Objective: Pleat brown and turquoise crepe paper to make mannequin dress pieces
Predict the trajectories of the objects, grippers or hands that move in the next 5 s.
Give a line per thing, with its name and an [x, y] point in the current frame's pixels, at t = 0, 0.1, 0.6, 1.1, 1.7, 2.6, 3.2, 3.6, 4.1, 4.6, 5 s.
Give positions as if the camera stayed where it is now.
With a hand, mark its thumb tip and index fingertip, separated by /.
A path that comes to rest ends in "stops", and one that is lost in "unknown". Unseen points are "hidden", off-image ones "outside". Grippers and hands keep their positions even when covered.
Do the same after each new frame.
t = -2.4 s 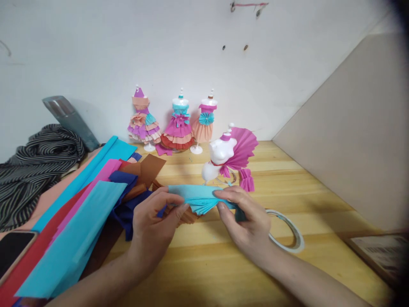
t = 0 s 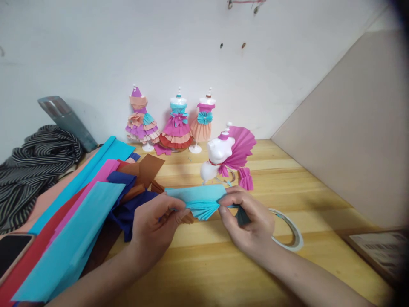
left hand: [186, 208]/[186, 214] [184, 207]/[185, 214] [181, 204]/[181, 208] [186, 205]/[181, 208] [184, 207]/[182, 211] [184, 206]/[180, 210] [186, 218]/[185, 221] [190, 211]/[185, 217] [190, 211]/[186, 217] [204, 228]/[193, 200] [198, 219]/[191, 210]
right hand: [223, 206]/[222, 210] [222, 206]/[220, 208] [221, 207]/[214, 204] [220, 206]/[217, 205] [220, 206]/[215, 201] [220, 207]/[215, 203] [221, 207]/[217, 207] [220, 205]/[219, 210] [221, 205]/[218, 209] [217, 203]/[215, 206] [215, 205]/[213, 208]

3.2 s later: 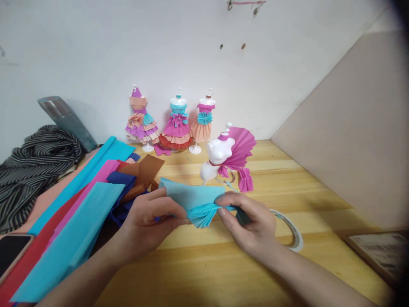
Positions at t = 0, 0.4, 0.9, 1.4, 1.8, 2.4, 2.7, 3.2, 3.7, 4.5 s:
left hand: [186, 218]/[185, 222] [189, 212]/[184, 218] [190, 212]/[186, 218] [204, 229]/[193, 201] [197, 219]/[190, 211] [194, 214]/[190, 217] [194, 215]/[191, 220] [193, 214]/[193, 219] [193, 213]/[192, 217] [193, 215]/[193, 220]
right hand: [220, 208]/[217, 207] [220, 206]/[219, 210] [220, 206]/[218, 210] [216, 203]/[215, 207] [215, 206]/[213, 209] [210, 212]/[209, 206] [210, 216]/[206, 208] [209, 215]/[205, 211] [211, 211]/[213, 205] [220, 202]/[217, 200]

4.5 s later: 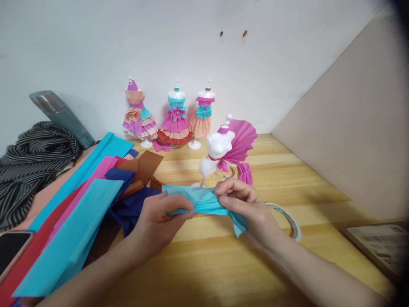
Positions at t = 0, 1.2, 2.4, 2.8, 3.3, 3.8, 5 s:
left hand: [192, 210]/[192, 215] [196, 211]/[193, 213] [195, 211]/[191, 211] [197, 211]/[192, 211] [196, 213]/[192, 190] [189, 215]/[184, 185] [192, 208]/[178, 180]
right hand: [219, 196]/[216, 195] [212, 213]/[209, 206] [207, 214]/[208, 215] [208, 207]/[211, 211] [220, 206]/[215, 205] [217, 203]/[216, 204] [214, 201]/[215, 203]

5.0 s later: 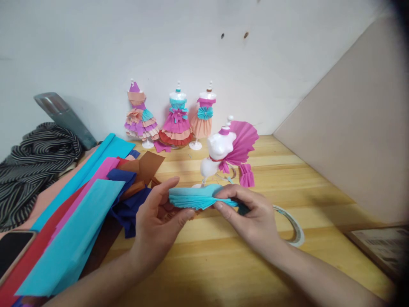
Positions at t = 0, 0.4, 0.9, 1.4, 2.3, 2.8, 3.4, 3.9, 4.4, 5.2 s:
left hand: [194, 209]/[180, 181] [192, 211]/[181, 182] [195, 210]/[182, 185] [194, 211]/[184, 189] [198, 214]/[181, 181] [196, 214]/[182, 184] [194, 210]/[188, 183] stops
right hand: [215, 202]/[217, 205] [212, 202]/[215, 207] [211, 203]/[213, 209] [210, 204]/[211, 209] [209, 205]/[210, 211] [209, 206]/[210, 213] [222, 205]/[212, 202] [211, 214]/[208, 201] [210, 210]/[206, 196] [208, 209]/[209, 207]

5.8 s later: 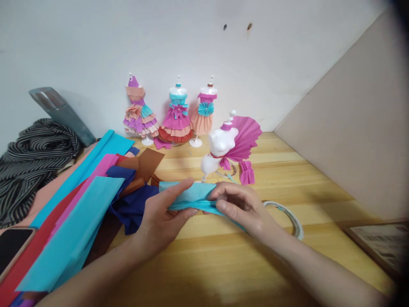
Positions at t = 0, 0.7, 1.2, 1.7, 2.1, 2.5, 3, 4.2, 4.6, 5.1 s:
left hand: [195, 208]/[192, 182] [196, 209]/[196, 185] [196, 209]/[195, 184] [196, 206]/[193, 183] [195, 208]/[191, 183] [197, 213]/[192, 176] [172, 188]/[184, 179] [202, 211]/[192, 198] [206, 214]/[192, 194] [197, 203]/[189, 202]
right hand: [212, 202]/[213, 206] [211, 201]/[210, 206] [211, 202]/[209, 209] [208, 210]/[205, 209] [210, 204]/[209, 203] [222, 202]/[215, 200] [226, 201]/[217, 201] [215, 200]/[212, 200] [213, 200]/[211, 201] [212, 203]/[211, 200]

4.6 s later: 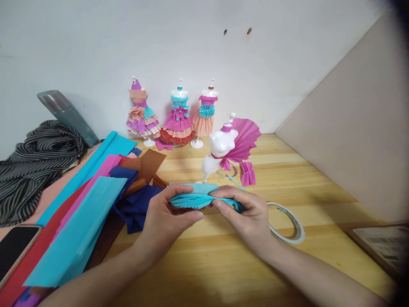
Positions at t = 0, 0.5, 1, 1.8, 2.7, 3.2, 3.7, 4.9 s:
pleated turquoise crepe paper strip: [202, 196] [202, 197] [203, 196] [205, 193] [205, 193] [205, 191] [201, 187] [200, 193]
left hand: [207, 213]/[194, 193] [199, 203]/[190, 201] [193, 198]/[178, 204] [189, 200]/[187, 199] [192, 203]/[189, 204] [190, 202]/[188, 202] [186, 196]/[188, 191] [183, 194]/[181, 196]
right hand: [214, 200]/[212, 200] [213, 202]/[212, 199] [215, 199]/[221, 204] [222, 197]/[228, 202] [222, 195]/[228, 201] [219, 193]/[227, 199] [220, 191]/[218, 186] [218, 191]/[218, 195]

